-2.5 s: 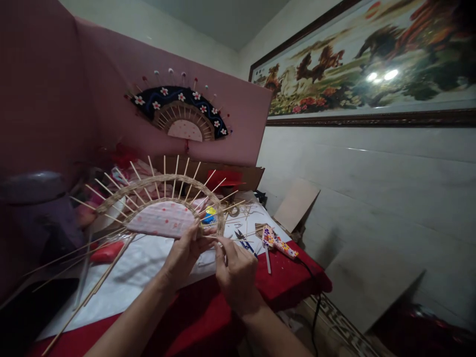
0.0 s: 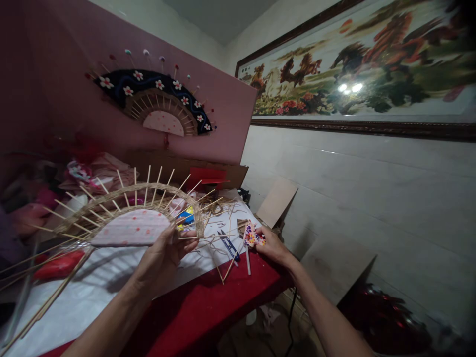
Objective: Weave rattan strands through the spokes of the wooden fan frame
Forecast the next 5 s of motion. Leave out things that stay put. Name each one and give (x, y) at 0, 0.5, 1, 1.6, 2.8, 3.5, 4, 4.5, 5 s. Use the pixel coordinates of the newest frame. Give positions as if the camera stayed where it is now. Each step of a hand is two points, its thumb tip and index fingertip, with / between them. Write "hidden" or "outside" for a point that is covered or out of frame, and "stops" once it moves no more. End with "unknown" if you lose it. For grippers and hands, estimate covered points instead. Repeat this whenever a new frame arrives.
floral hot glue gun: (254, 236) (260, 228) (248, 243) (223, 272) stops
left hand: (179, 228)/(184, 229) (180, 227)/(185, 229) (183, 229)/(188, 234) (185, 228)/(195, 235) (188, 230)/(195, 235) (188, 230)/(198, 233) (188, 230)/(198, 235) stops

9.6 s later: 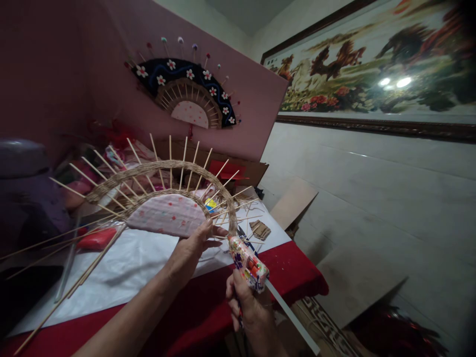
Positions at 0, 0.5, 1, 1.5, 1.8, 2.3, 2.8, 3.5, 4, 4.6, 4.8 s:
floral hot glue gun: (248, 265) (247, 268) (298, 253) (274, 239) (279, 240) stops
left hand: (211, 221)/(222, 224) (211, 222)/(219, 227) (211, 220)/(219, 226) (210, 218)/(219, 220) (208, 218)/(217, 218) (206, 217)/(217, 219) (206, 216)/(217, 214) (207, 218)/(217, 219) (207, 218)/(216, 216) (209, 218)/(219, 220) (210, 219)/(220, 222)
right hand: (235, 270)/(229, 293) (232, 275)/(228, 297) (279, 254)/(269, 257) (276, 246)/(270, 233) (261, 250)/(259, 254) (237, 234)/(236, 236) (234, 233)/(234, 236) (231, 233)/(231, 238) (231, 233)/(231, 238) (231, 230)/(230, 233) (231, 229)/(229, 234)

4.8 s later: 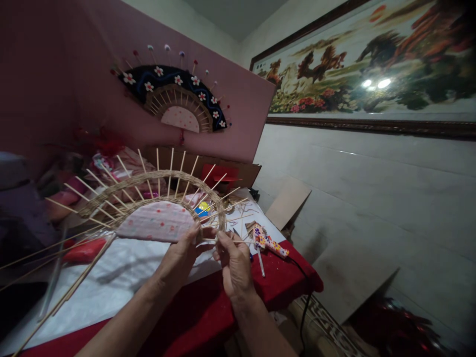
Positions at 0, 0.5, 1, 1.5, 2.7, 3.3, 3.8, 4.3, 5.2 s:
woven fan frame with wooden spokes: (155, 201) (157, 201) (158, 199) (160, 201) (158, 203) (156, 204) (156, 202) (164, 202) (169, 202)
right hand: (223, 233)/(221, 238) (223, 233)/(221, 238) (220, 234)/(220, 238) (219, 234)/(216, 235) (220, 239)/(220, 242) (219, 252)/(219, 262) (217, 257)/(213, 247) (237, 259)/(244, 237) (228, 242)/(226, 244)

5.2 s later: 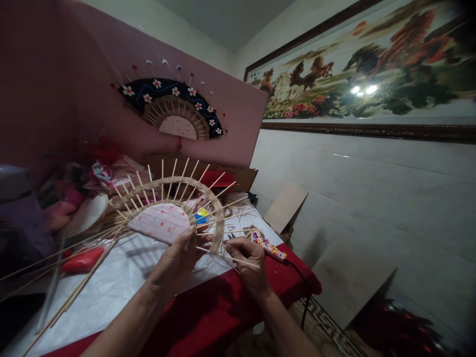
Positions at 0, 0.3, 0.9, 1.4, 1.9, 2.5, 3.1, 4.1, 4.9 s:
woven fan frame with wooden spokes: (168, 209) (169, 210) (167, 209) (172, 210) (179, 212) (181, 213) (180, 213) (183, 212) (194, 216)
left hand: (195, 230)/(207, 228) (197, 231)/(206, 230) (196, 232)/(209, 229) (197, 232)/(207, 233) (198, 235)/(210, 236) (200, 235)/(212, 238) (202, 235)/(215, 235) (200, 236)/(215, 239) (204, 243)/(218, 251)
right hand: (226, 246)/(224, 248) (221, 245)/(220, 247) (232, 238)/(231, 239) (250, 228)/(249, 228) (254, 222)/(254, 225) (232, 227)/(233, 235) (231, 228)/(232, 231) (254, 219)/(252, 220) (259, 210)/(258, 213)

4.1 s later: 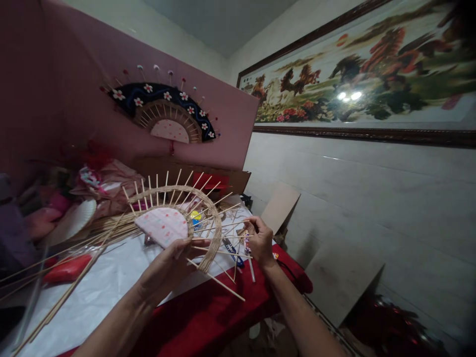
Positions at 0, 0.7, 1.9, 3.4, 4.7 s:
woven fan frame with wooden spokes: (174, 216) (185, 220) (181, 215) (202, 236) (205, 247)
left hand: (191, 240)/(207, 243) (196, 247)/(209, 254) (194, 249)/(213, 244) (184, 226)/(182, 222) (159, 233)/(160, 229)
right hand: (246, 222)/(244, 222) (250, 212)/(250, 215) (207, 253)/(204, 251) (215, 215)/(207, 217) (220, 225)/(214, 221)

